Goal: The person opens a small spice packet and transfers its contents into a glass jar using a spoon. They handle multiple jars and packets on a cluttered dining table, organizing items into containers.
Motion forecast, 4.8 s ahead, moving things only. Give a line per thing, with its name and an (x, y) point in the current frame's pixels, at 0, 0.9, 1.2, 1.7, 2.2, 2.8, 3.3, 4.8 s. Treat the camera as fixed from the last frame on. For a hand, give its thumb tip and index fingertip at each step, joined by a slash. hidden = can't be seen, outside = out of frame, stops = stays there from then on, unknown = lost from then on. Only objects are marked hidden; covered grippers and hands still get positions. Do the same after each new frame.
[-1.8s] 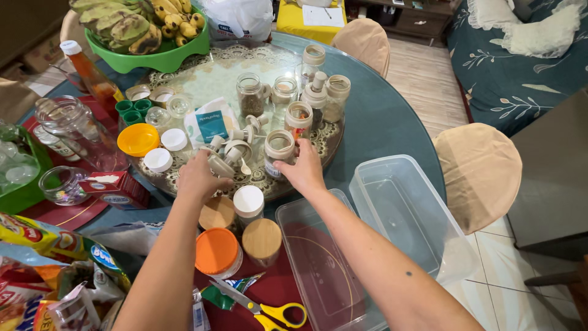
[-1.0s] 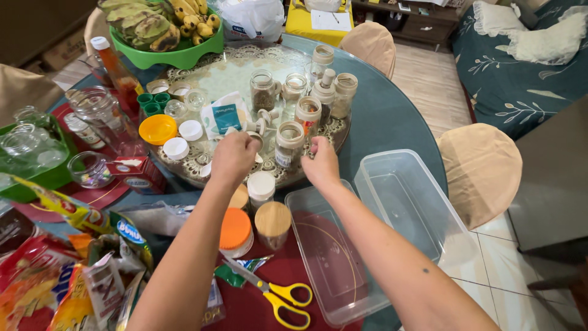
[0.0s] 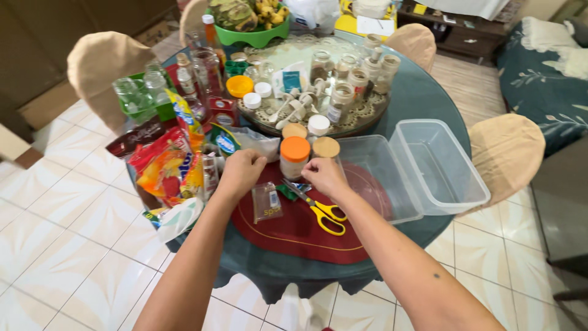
small green Bonus packet of tan spice powder: hidden hidden hidden (216, 184) (217, 163) (284, 166) (311, 199) (295, 203)
left hand: (264, 159)/(261, 159) (222, 158)/(220, 160) (212, 167)/(207, 169) (209, 164)/(211, 166) (208, 149)/(207, 144) (284, 159)/(281, 153) (308, 200)/(311, 188) (292, 194)/(289, 193)
right hand: (304, 173)/(305, 174) (264, 197)/(273, 195) (253, 170)/(258, 172) (231, 190)/(243, 183) (237, 166)/(239, 167) (294, 161)/(290, 158) (324, 199)/(320, 191) (307, 199)/(313, 196)

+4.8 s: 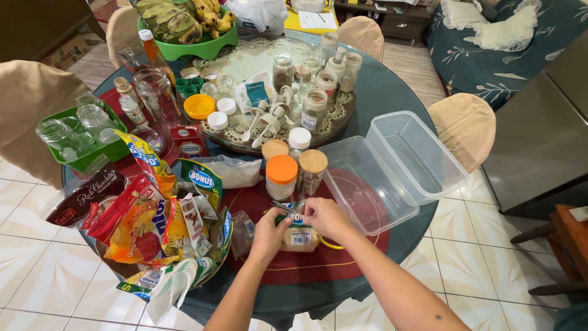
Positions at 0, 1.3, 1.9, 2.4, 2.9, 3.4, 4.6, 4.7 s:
small green Bonus packet of tan spice powder: (299, 232) (291, 258) (285, 259) stops
small clear glass bottle with green-and-white label: hidden hidden hidden hidden (178, 91) (178, 91) (169, 119) (167, 117)
left hand: (290, 219)/(285, 218) (283, 242)/(280, 213) (243, 152)/(260, 149) (153, 123)/(157, 146) (75, 111)/(81, 109) (82, 81)/(90, 78) (138, 102)/(149, 92) (140, 108)/(153, 98)
right hand: (306, 221)/(311, 216) (303, 248)/(304, 240) (260, 175)/(250, 163) (203, 117)/(201, 130) (170, 71)/(169, 70) (145, 72)/(148, 71) (176, 113)/(170, 109) (173, 115)/(168, 106)

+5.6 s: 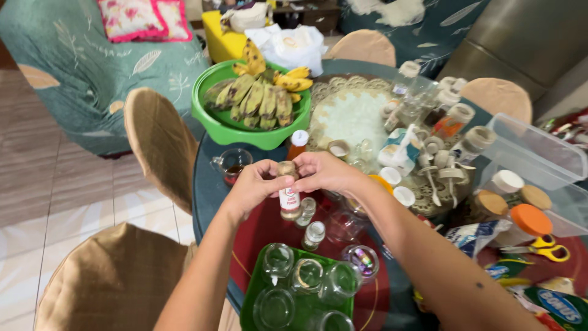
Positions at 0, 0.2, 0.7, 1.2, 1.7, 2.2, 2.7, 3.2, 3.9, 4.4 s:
small green Bonus packet of tan spice powder: (544, 287) (544, 287) (544, 287) (544, 287) (544, 287) (558, 289) (582, 292) outside outside outside
small glass spice jar with red-lettered white label: (289, 191) (335, 186) (510, 195) outside outside outside outside stops
left hand: (290, 178)/(284, 176) (334, 169)/(325, 170) (482, 177)/(457, 170) (559, 207)/(530, 192) (541, 254)/(522, 236) (547, 259)/(527, 238) outside outside/(577, 274) (587, 231)/(569, 225) (578, 221)/(552, 215)
right hand: (296, 187)/(289, 172) (340, 175)/(334, 164) (491, 187)/(473, 159) (554, 214)/(540, 186) (538, 274)/(514, 258) (547, 273)/(538, 269) (533, 274)/(530, 275) (582, 247)/(562, 262) outside outside/(580, 221)

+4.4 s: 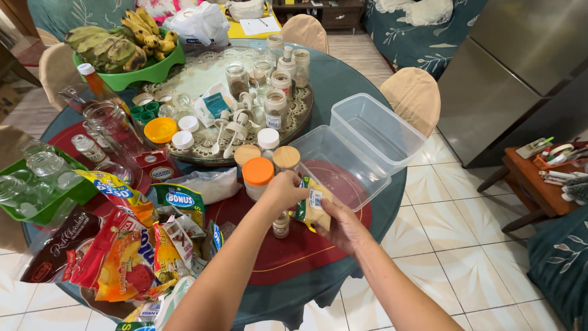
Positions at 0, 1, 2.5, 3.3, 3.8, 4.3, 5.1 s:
small green Bonus packet of tan spice powder: (313, 205) (323, 207) (316, 218) (318, 235) (315, 247) (311, 251) (327, 237)
left hand: (309, 193)/(300, 186) (312, 191)/(307, 189) (302, 204)/(301, 210) (309, 219)/(307, 215) (317, 236)/(312, 235) (323, 240)/(312, 242) (303, 225)/(321, 238)
right hand: (323, 198)/(313, 194) (363, 200)/(312, 206) (336, 211)/(336, 194) (334, 212)/(334, 218) (322, 220)/(321, 216) (321, 228)/(324, 233) (334, 230)/(338, 227)

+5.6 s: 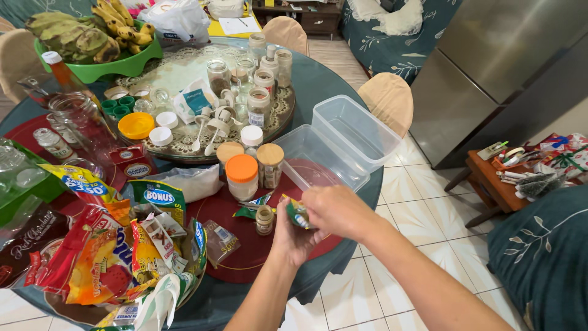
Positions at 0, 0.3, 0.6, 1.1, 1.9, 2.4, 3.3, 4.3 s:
small green Bonus packet of tan spice powder: (298, 214) (300, 211) (286, 202) (263, 195) (185, 146) (181, 152) (213, 178) (239, 224)
cream jar lid with attached spoon: (219, 127) (219, 127) (219, 127) (219, 127) (219, 127) (218, 133) (274, 139) (274, 214)
left hand: (285, 197)/(310, 200) (282, 189)/(304, 192) (262, 183)/(291, 186) (233, 176)/(260, 171) (148, 145)/(165, 130) (148, 153)/(163, 145) (177, 180)/(196, 169) (221, 225)/(224, 210)
right hand: (310, 210)/(315, 207) (303, 194)/(308, 188) (303, 215)/(299, 202) (279, 212)/(276, 208) (237, 121)/(222, 118) (230, 139)/(214, 128) (282, 163)/(269, 125) (281, 234)/(271, 200)

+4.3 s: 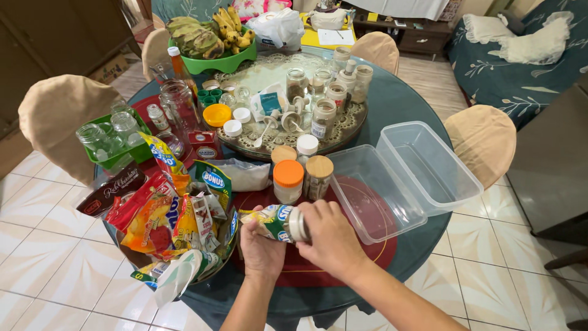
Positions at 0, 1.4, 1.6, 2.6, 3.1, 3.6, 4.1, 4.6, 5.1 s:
small green Bonus packet of tan spice powder: (269, 223) (269, 221) (268, 219) (271, 212) (277, 208) (274, 209) (272, 212) stops
cream jar lid with attached spoon: (298, 224) (325, 209) (329, 207) (323, 208) (315, 209) (301, 213) (316, 204) (301, 208) (307, 208)
right hand: (301, 246)/(299, 210) (323, 230)/(326, 193) (328, 228)/(331, 192) (328, 228)/(323, 194) (324, 225)/(315, 194) (309, 224)/(297, 214) (332, 220)/(312, 194) (313, 224)/(298, 194) (309, 230)/(309, 192)

